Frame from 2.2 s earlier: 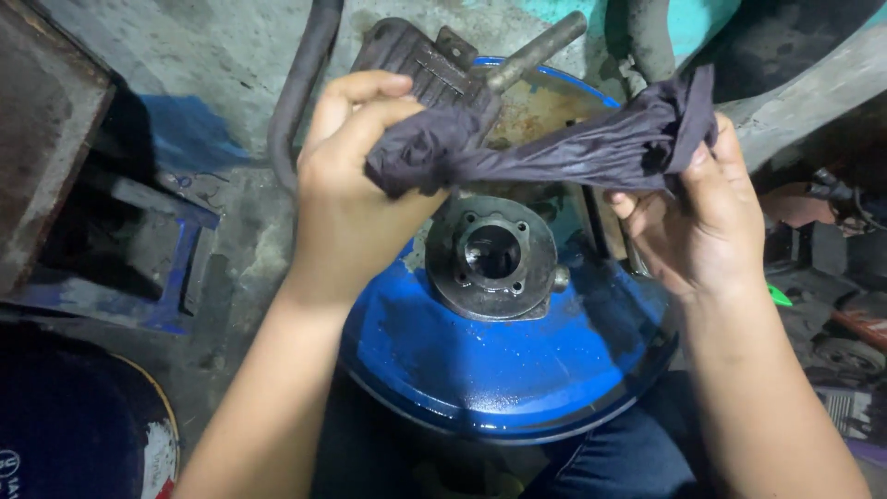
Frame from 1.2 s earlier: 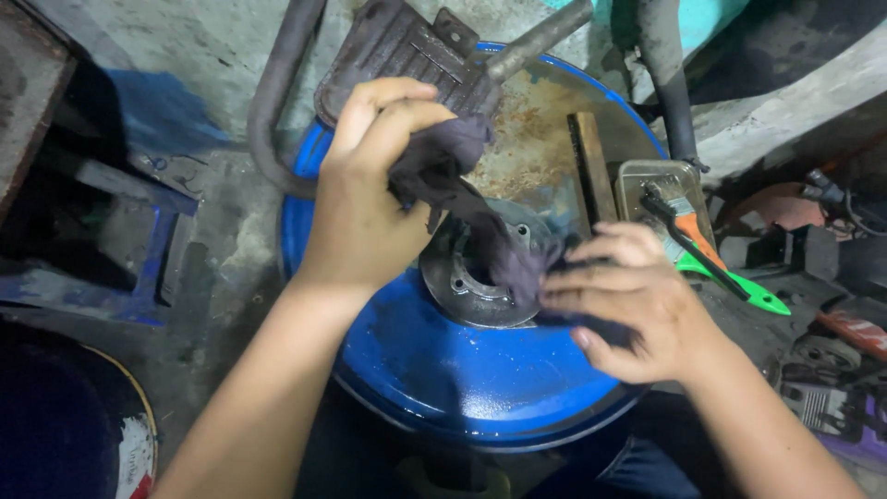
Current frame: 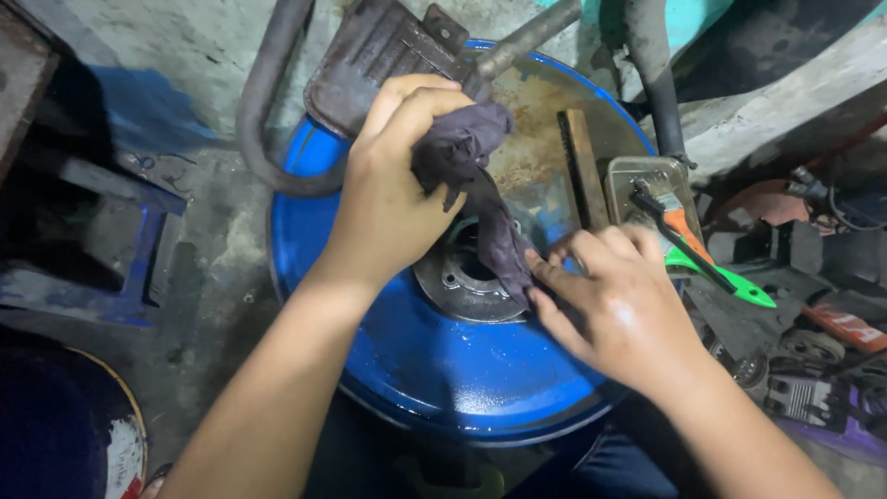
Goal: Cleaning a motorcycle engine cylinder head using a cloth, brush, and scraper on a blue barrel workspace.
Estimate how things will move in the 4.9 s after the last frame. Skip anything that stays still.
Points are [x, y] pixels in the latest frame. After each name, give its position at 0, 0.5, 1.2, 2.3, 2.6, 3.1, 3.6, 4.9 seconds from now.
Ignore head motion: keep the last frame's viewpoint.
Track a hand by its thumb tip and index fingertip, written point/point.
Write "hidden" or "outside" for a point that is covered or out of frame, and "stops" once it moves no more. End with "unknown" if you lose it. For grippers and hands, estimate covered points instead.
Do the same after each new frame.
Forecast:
dark purple cloth rag: [477, 191] [469, 185] [471, 188] [455, 163] [449, 166] [438, 167] [425, 165] [424, 195]
left hand: [451, 165]/[475, 114] [440, 169]/[462, 114] [441, 175]/[466, 119] [452, 137]/[436, 114] [448, 137]/[433, 117] [431, 135]/[410, 115] [409, 129]/[386, 106] [420, 142]/[402, 123]
right hand: [531, 295]/[530, 264] [505, 330]/[531, 252] [524, 309]/[527, 246] [499, 252]/[490, 203] [462, 271]/[453, 236] [460, 272]/[464, 200] [450, 280]/[443, 222] [449, 409]/[441, 307]

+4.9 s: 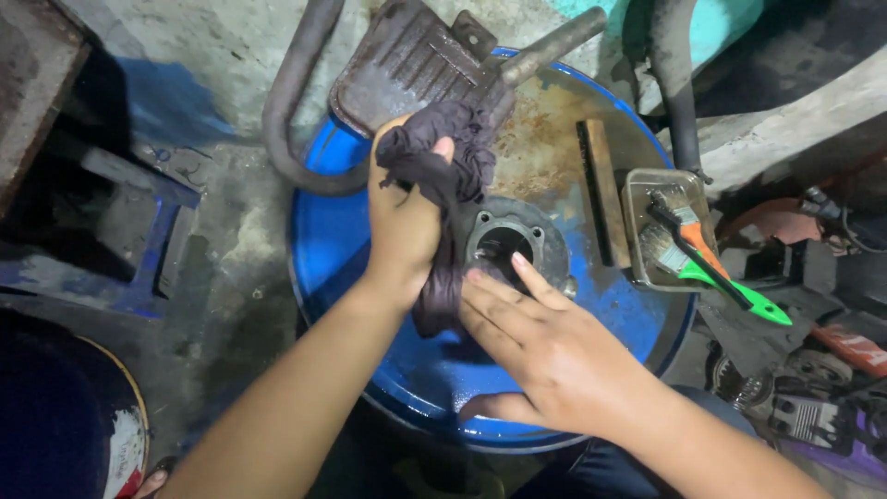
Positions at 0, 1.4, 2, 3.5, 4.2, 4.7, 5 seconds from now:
dark purple cloth rag: [446, 197] [449, 206] [455, 201] [452, 206] [452, 197] [456, 212] [455, 216]
left hand: [444, 145]/[427, 125] [456, 149]/[442, 131] [455, 153]/[438, 131] [462, 161]/[441, 134] [464, 160]/[444, 137] [467, 163]/[450, 141] [462, 162]/[441, 139]
right hand: [463, 411]/[458, 309] [444, 394]/[462, 322] [443, 396]/[445, 310] [455, 393]/[458, 325] [462, 423]/[447, 321] [486, 407]/[470, 313] [501, 393]/[484, 306]

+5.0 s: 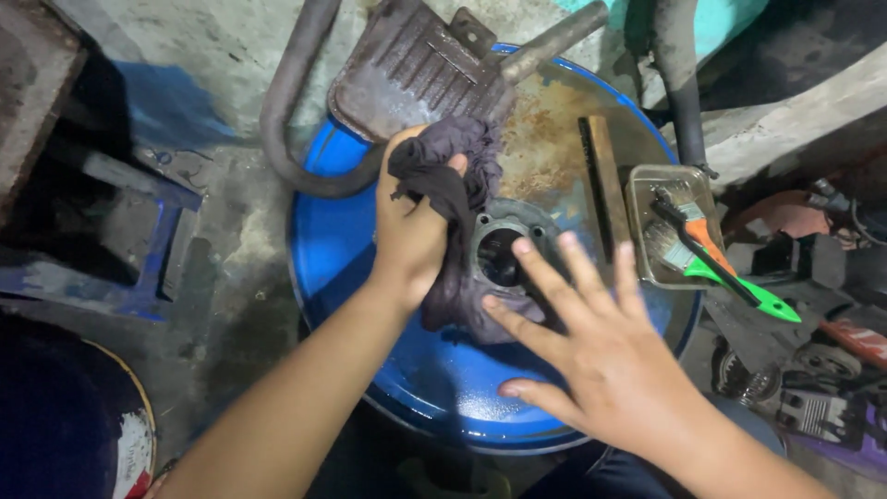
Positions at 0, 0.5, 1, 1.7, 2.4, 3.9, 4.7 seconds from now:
dark purple cloth rag: [455, 215] [463, 214] [545, 242] [646, 235] [637, 241] [611, 246] [618, 249]
left hand: [462, 160]/[440, 137] [469, 155]/[448, 115] [522, 188]/[521, 136] [536, 267]/[563, 217] [530, 290]/[548, 227] [494, 273]/[511, 233] [507, 253]/[498, 247]
right hand: [504, 393]/[486, 305] [542, 334]/[539, 324] [683, 248]/[686, 246] [779, 192]/[755, 184] [744, 189]/[736, 196] [724, 193]/[718, 188] [721, 199]/[713, 193]

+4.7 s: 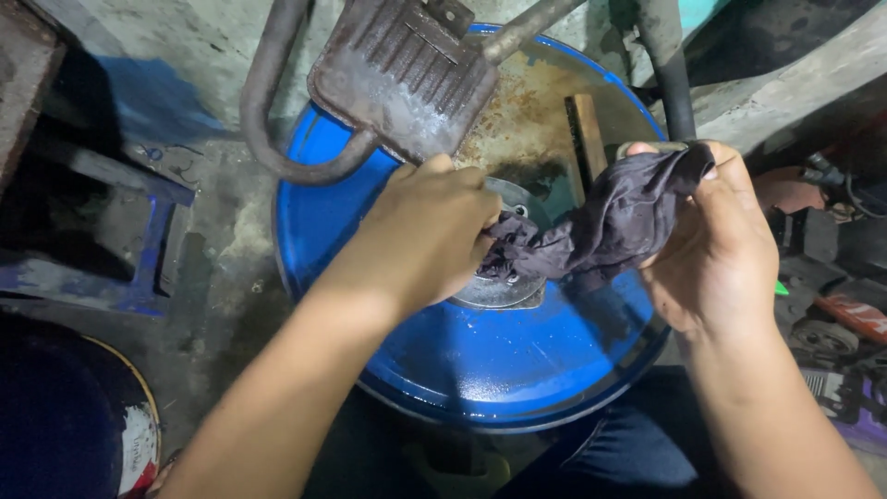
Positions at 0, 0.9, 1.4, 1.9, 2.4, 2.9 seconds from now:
dark purple cloth rag: [599, 229] [604, 218] [561, 224] [534, 234] [470, 222] [438, 225]
grey metal engine cylinder: [491, 248] [491, 248] [491, 248] [491, 248] [480, 245] [455, 245]
left hand: [489, 237]/[481, 232] [503, 242]/[505, 244] [504, 247]/[493, 215] [458, 207]/[486, 163] [472, 316]/[434, 180] [467, 312]/[455, 202]
right hand: [699, 174]/[692, 168] [703, 184]/[694, 176] [611, 216]/[636, 181] [579, 183]/[587, 163] [479, 226]/[462, 190] [448, 291]/[418, 257]

